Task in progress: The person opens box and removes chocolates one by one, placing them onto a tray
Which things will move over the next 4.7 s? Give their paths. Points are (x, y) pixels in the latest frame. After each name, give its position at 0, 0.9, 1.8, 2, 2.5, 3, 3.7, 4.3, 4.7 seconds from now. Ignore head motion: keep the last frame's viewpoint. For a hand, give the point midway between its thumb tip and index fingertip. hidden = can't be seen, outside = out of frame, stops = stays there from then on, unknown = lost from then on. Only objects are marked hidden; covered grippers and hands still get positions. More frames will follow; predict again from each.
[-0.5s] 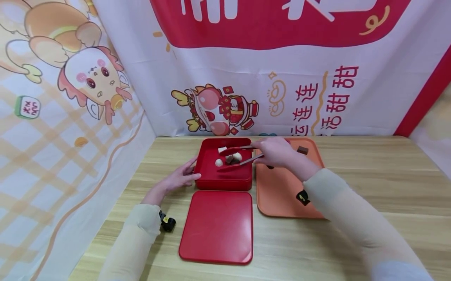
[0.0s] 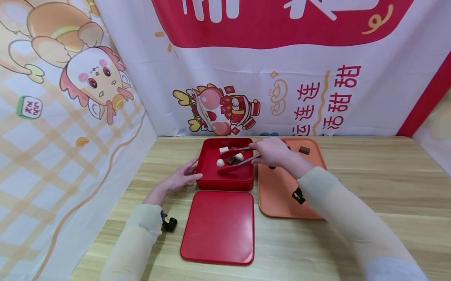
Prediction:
red-tipped metal tongs: (249, 155) (248, 154) (293, 141) (309, 145) (332, 158) (348, 163) (349, 165) (349, 166) (339, 159)
round white chocolate: (221, 162) (218, 163) (253, 142) (267, 145) (287, 156) (305, 160) (309, 163) stops
right hand: (247, 156) (247, 155) (295, 142) (308, 147) (332, 162) (347, 168) (350, 169) (349, 172) (338, 162)

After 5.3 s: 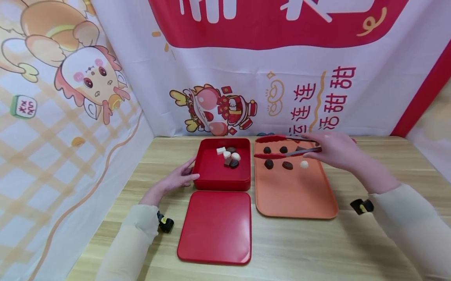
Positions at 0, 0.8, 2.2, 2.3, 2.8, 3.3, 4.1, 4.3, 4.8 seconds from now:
red-tipped metal tongs: (296, 146) (259, 150) (252, 153) (252, 154) (249, 157) (247, 159) (258, 152) (269, 150) (297, 151)
rectangular brown chocolate: (228, 162) (228, 162) (228, 162) (228, 162) (222, 168) (220, 172) (224, 161) (231, 157) (255, 154)
right hand: (298, 149) (261, 150) (252, 157) (252, 158) (248, 160) (249, 163) (258, 153) (267, 150) (299, 154)

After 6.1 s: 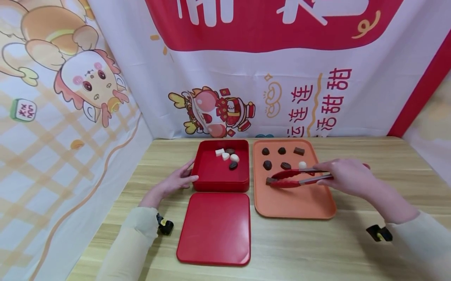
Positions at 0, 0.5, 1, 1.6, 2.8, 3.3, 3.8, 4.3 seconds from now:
red-tipped metal tongs: (310, 176) (312, 172) (296, 147) (260, 146) (251, 152) (251, 150) (260, 143) (285, 144)
dark oval chocolate: (233, 165) (233, 165) (233, 165) (233, 165) (233, 162) (231, 159) (231, 153) (248, 152)
right hand: (311, 179) (311, 174) (296, 150) (261, 145) (253, 150) (254, 151) (261, 142) (285, 145)

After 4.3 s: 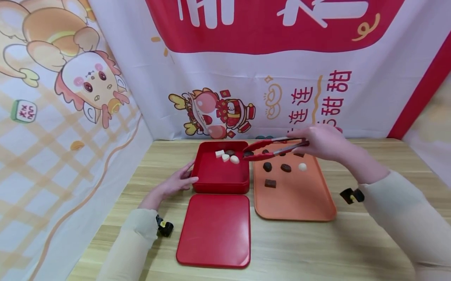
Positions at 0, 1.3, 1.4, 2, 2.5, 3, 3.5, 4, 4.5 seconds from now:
red-tipped metal tongs: (285, 146) (330, 174) (329, 174) (329, 176) (319, 154) (284, 144) (259, 149) (251, 149) (248, 151)
dark oval chocolate: (248, 154) (290, 179) (290, 180) stops
right hand: (285, 146) (329, 177) (328, 177) (327, 179) (317, 157) (283, 145) (260, 149) (252, 152) (250, 155)

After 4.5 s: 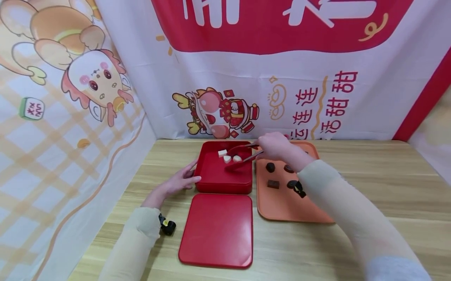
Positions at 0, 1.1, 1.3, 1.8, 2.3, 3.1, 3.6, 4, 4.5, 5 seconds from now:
red-tipped metal tongs: (252, 151) (250, 151) (254, 150) (277, 146) (317, 155) (353, 172) (358, 179) (361, 184) stops
triangular white chocolate: (227, 158) (221, 160) (223, 158) (240, 150) (270, 157) (303, 166) (308, 173) (312, 179) (313, 184) (313, 184)
right hand: (253, 155) (249, 153) (254, 150) (278, 147) (315, 158) (353, 176) (358, 183) (361, 188) stops

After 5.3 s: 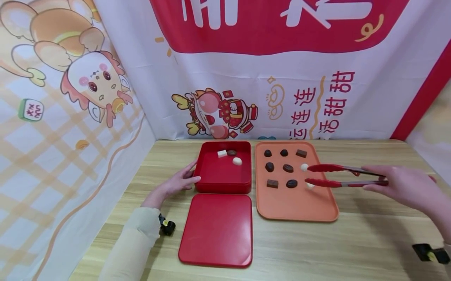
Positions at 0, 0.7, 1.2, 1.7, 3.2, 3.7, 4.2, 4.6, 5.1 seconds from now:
red-tipped metal tongs: (360, 176) (302, 146) (265, 143) (255, 145) (252, 147) (262, 141) (296, 150) (312, 168) (317, 188)
oval white chocolate: (237, 161) (237, 161) (237, 161) (237, 161) (232, 161) (235, 152) (259, 162) (272, 179) (275, 196)
right hand: (357, 181) (300, 148) (265, 141) (256, 143) (253, 145) (263, 137) (294, 152) (310, 172) (315, 191)

